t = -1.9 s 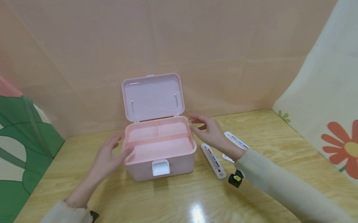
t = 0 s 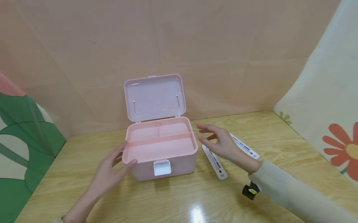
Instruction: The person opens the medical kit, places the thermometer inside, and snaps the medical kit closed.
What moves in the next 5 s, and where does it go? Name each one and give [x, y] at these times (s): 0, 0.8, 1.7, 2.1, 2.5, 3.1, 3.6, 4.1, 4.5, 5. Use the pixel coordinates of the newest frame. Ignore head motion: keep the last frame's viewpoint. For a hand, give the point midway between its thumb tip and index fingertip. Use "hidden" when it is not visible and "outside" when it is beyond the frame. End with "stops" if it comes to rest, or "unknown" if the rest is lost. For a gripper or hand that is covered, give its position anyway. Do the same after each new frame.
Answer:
right hand: [204, 132] [212, 142] [218, 152] [220, 157] [220, 161] [222, 164] [222, 165] [224, 164] [224, 163] [223, 158]

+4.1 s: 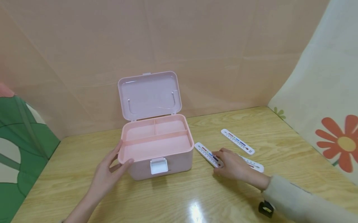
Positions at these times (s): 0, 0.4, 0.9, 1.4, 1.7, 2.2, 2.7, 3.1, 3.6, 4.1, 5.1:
white thermometer: [209, 155] [210, 155] [211, 152] [212, 151] [212, 149] [213, 147] [213, 143] [215, 140] [216, 135] [216, 130] [213, 125]
right hand: [220, 161] [221, 159] [220, 154] [220, 152] [220, 151] [221, 149] [221, 145] [222, 142] [223, 137] [223, 132] [221, 128]

